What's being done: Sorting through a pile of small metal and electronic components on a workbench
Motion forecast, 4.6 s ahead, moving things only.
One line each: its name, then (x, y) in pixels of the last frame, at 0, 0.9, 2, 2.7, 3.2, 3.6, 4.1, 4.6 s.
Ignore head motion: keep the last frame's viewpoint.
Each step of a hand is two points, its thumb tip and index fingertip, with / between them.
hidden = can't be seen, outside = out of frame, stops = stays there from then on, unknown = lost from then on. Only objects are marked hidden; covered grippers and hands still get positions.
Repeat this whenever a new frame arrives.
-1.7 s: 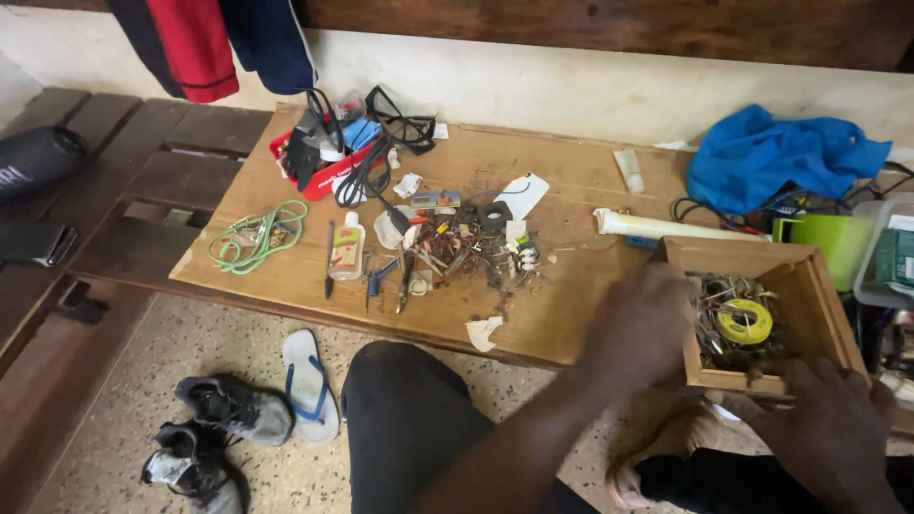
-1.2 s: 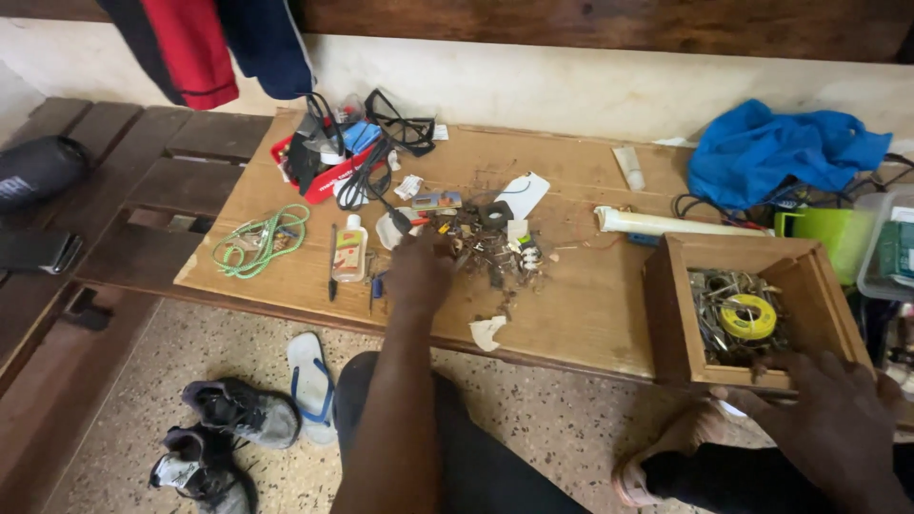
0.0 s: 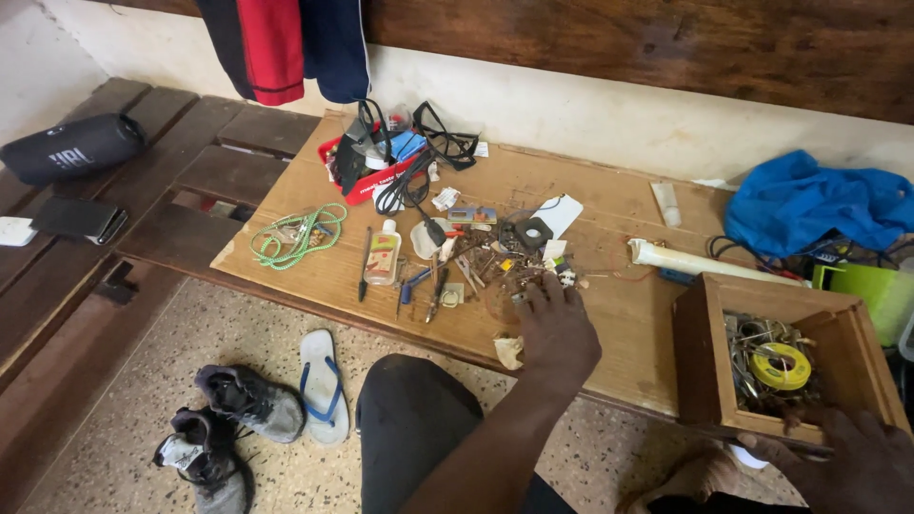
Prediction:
pile of small metal and electronic parts: (507, 261) (519, 259) (475, 253) (483, 248) (486, 242) (487, 230) (493, 242) (496, 240)
thin red wire with yellow connector: hidden (509, 279) (509, 279) (500, 276) (481, 262) (460, 247) (421, 219) (421, 219)
left hand: (578, 324)/(560, 293) (496, 318)/(502, 296) (453, 269)/(453, 277) (451, 265)/(457, 262) (452, 261)/(441, 261) (450, 257)/(445, 257) (456, 239)/(460, 237) (428, 231)/(433, 227)
right hand: (775, 478)/(759, 435) (643, 396)/(635, 346) (492, 240)/(492, 238) (534, 254)/(523, 244) (495, 280)/(497, 274) (472, 258)/(475, 250) (522, 268)/(524, 271) (508, 274)/(510, 264)

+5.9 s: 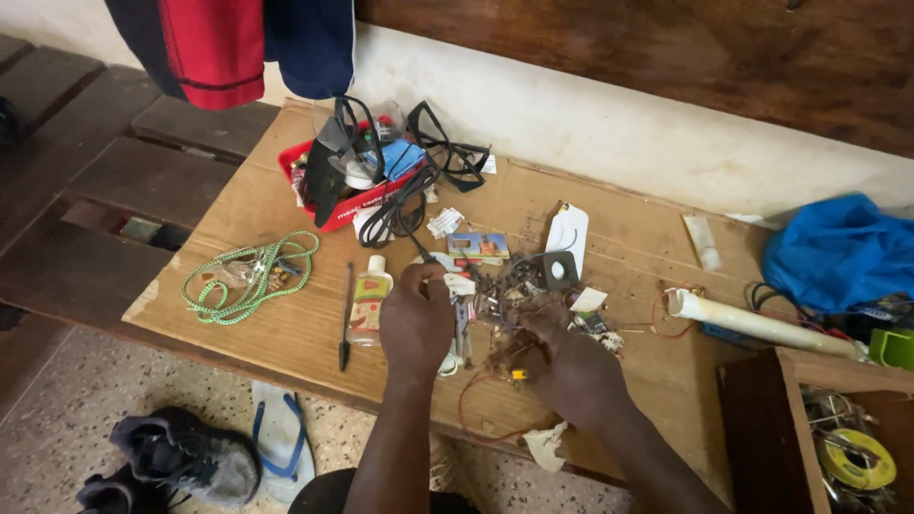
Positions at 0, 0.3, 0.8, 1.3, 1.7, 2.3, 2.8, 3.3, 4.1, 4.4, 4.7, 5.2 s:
silver coin: hidden hidden hidden hidden hidden (552, 332) (534, 344) (537, 344) (644, 339) (636, 346) (633, 350) hidden
left hand: (436, 286)/(439, 276) (435, 285)/(439, 277) (440, 286)/(444, 277) (452, 287)/(454, 280) (456, 287)/(458, 285) (454, 285)/(458, 282) (453, 285)/(457, 281) (452, 287)/(459, 282) (457, 286)/(459, 278) (458, 285)/(460, 278) (458, 284)/(462, 278) (507, 340)/(500, 309)
right hand: (529, 357)/(525, 328) (533, 378)/(523, 352) (533, 382)/(549, 340) (559, 374)/(555, 331) (568, 341)/(561, 311) (577, 326)/(574, 339) (546, 362)/(545, 351) (544, 354)/(544, 339) (653, 351)/(653, 312) (644, 355)/(629, 334) (641, 356)/(622, 342) (886, 434)/(883, 441)

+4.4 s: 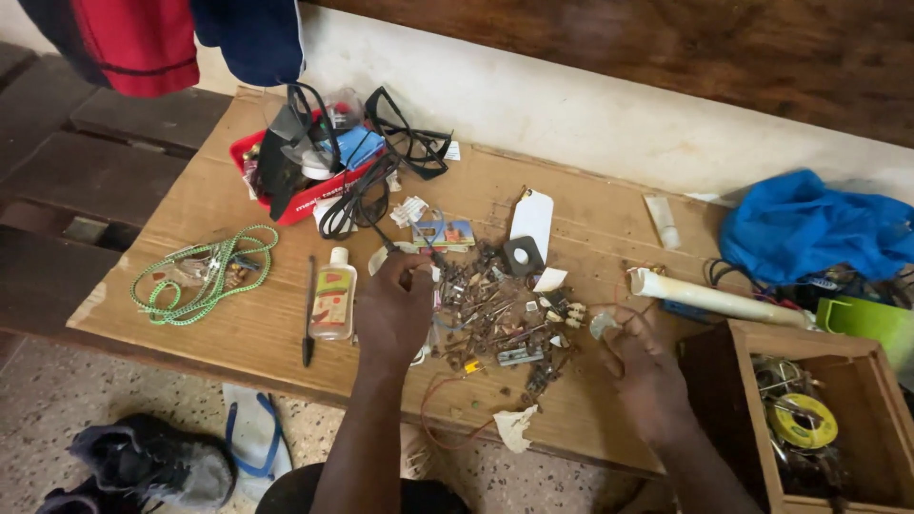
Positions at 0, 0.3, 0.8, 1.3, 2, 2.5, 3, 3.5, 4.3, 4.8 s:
pile of small metal and electronic parts: (490, 310) (490, 310) (490, 310) (497, 306) (474, 303) (471, 305) (467, 306) (480, 318) (469, 316) (483, 310)
left hand: (423, 274)/(425, 267) (422, 273)/(428, 266) (476, 327)/(469, 296) (448, 296)/(445, 287) (424, 281)/(421, 279) (419, 278)/(415, 274) (407, 269)/(405, 266) (396, 263)/(395, 263) (391, 260)/(384, 265) (389, 263)/(386, 264)
right hand: (610, 334)/(596, 313) (607, 334)/(589, 322) (837, 394)/(835, 401) (541, 325)/(530, 300) (522, 298)/(513, 292) (510, 322)/(501, 297) (495, 312)/(483, 306) (487, 287)/(495, 272) (496, 305)/(481, 293) (514, 337)/(516, 313)

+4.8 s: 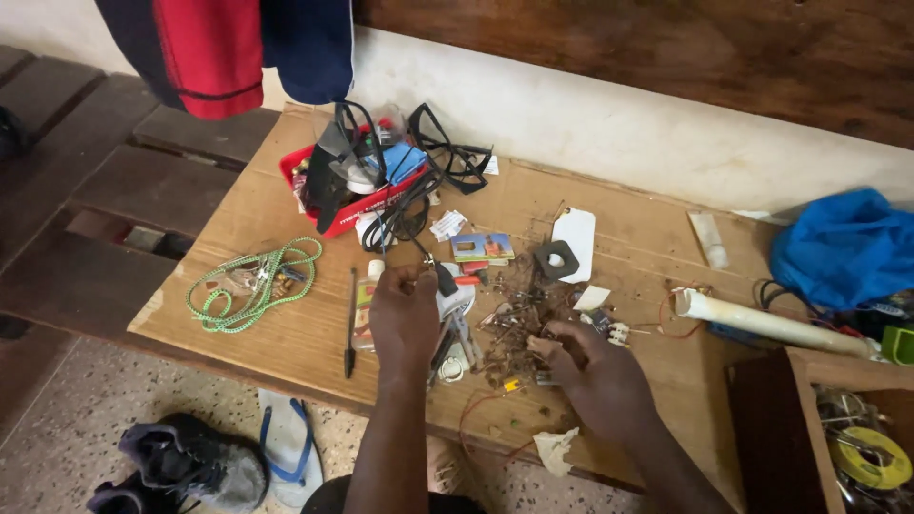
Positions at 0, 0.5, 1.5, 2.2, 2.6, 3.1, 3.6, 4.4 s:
pile of small metal and electronic parts: (521, 328) (519, 338) (569, 344) (526, 338) (528, 336) (529, 332) (543, 328) (543, 328)
black square plate with round hole: (556, 258) (556, 258) (556, 258) (553, 259) (579, 243) stops
left hand: (428, 277)/(425, 278) (435, 284)/(427, 280) (544, 342)/(542, 337) (484, 320)/(478, 314) (477, 316)/(476, 313) (476, 312)/(473, 309) (470, 290)/(470, 291) (354, 272)/(354, 255)
right hand: (551, 357)/(552, 332) (535, 310)/(546, 295) (878, 446)/(856, 440) (543, 298)/(540, 289) (549, 284)/(557, 270) (558, 269)/(545, 253) (649, 261)/(617, 258) unknown

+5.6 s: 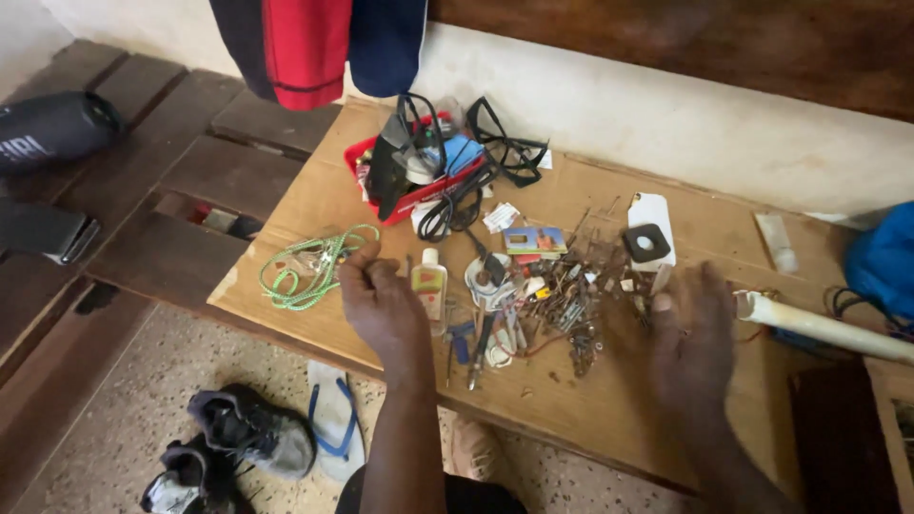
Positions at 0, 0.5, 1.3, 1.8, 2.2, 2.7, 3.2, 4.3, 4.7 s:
small clear bottle with white cap: (430, 290) (430, 290) (430, 290) (410, 273) (400, 278) (392, 280) stops
black pen: (407, 267) (407, 267) (407, 267) (389, 298) (370, 329) stops
pile of small metal and electronic parts: (578, 297) (558, 294) (547, 302) stops
flat white plastic cover: (650, 220) (650, 220) (575, 247) (587, 251) stops
thin metal rod with ring end: (450, 348) (450, 348) (450, 348) (450, 348) (450, 348) (452, 314) (424, 311) hidden hidden
left hand: (378, 267)/(379, 245) (378, 267)/(378, 244) (357, 271)/(359, 267) (413, 300)/(397, 278) (424, 314)/(420, 300) (436, 327)/(429, 338) (415, 319)/(404, 324) (477, 319)/(462, 314) (471, 324)/(470, 302)
right hand: (656, 311)/(682, 274) (586, 288)/(584, 260) (571, 269)/(589, 242) (632, 385)/(667, 343) (636, 386)/(667, 345) (623, 385)/(661, 346) (624, 384)/(664, 349) (626, 389)/(657, 353) (623, 387)/(657, 350)

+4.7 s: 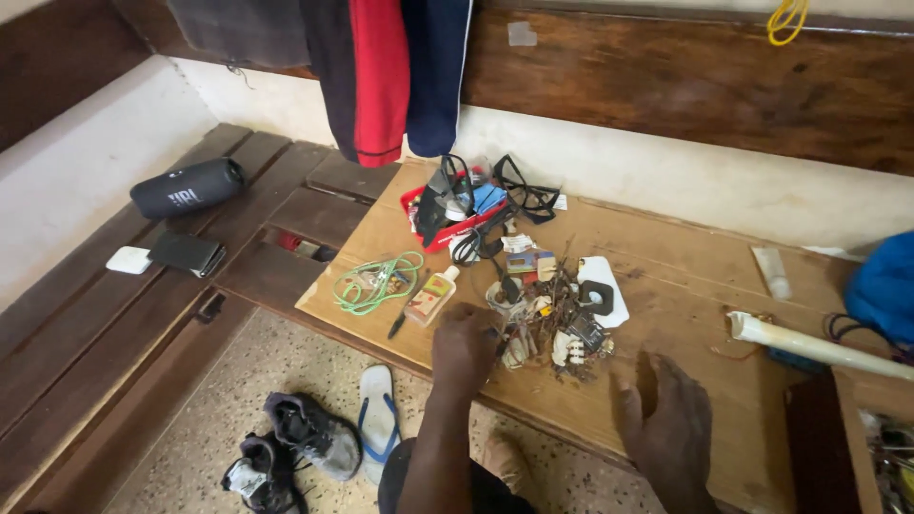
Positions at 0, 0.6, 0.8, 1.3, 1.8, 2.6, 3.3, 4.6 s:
small clear bottle with white cap: (431, 296) (431, 296) (431, 296) (431, 296) (435, 290) (427, 278) (366, 258) (382, 211)
black pen: (401, 318) hidden hidden hidden hidden hidden (391, 297) (387, 229)
left hand: (495, 338)/(494, 319) (423, 311)/(425, 297) (395, 315)/(393, 313) (405, 320)/(399, 309) (447, 310)/(411, 303) (431, 306)/(408, 288) (394, 270)/(379, 277) (397, 274)/(372, 251)

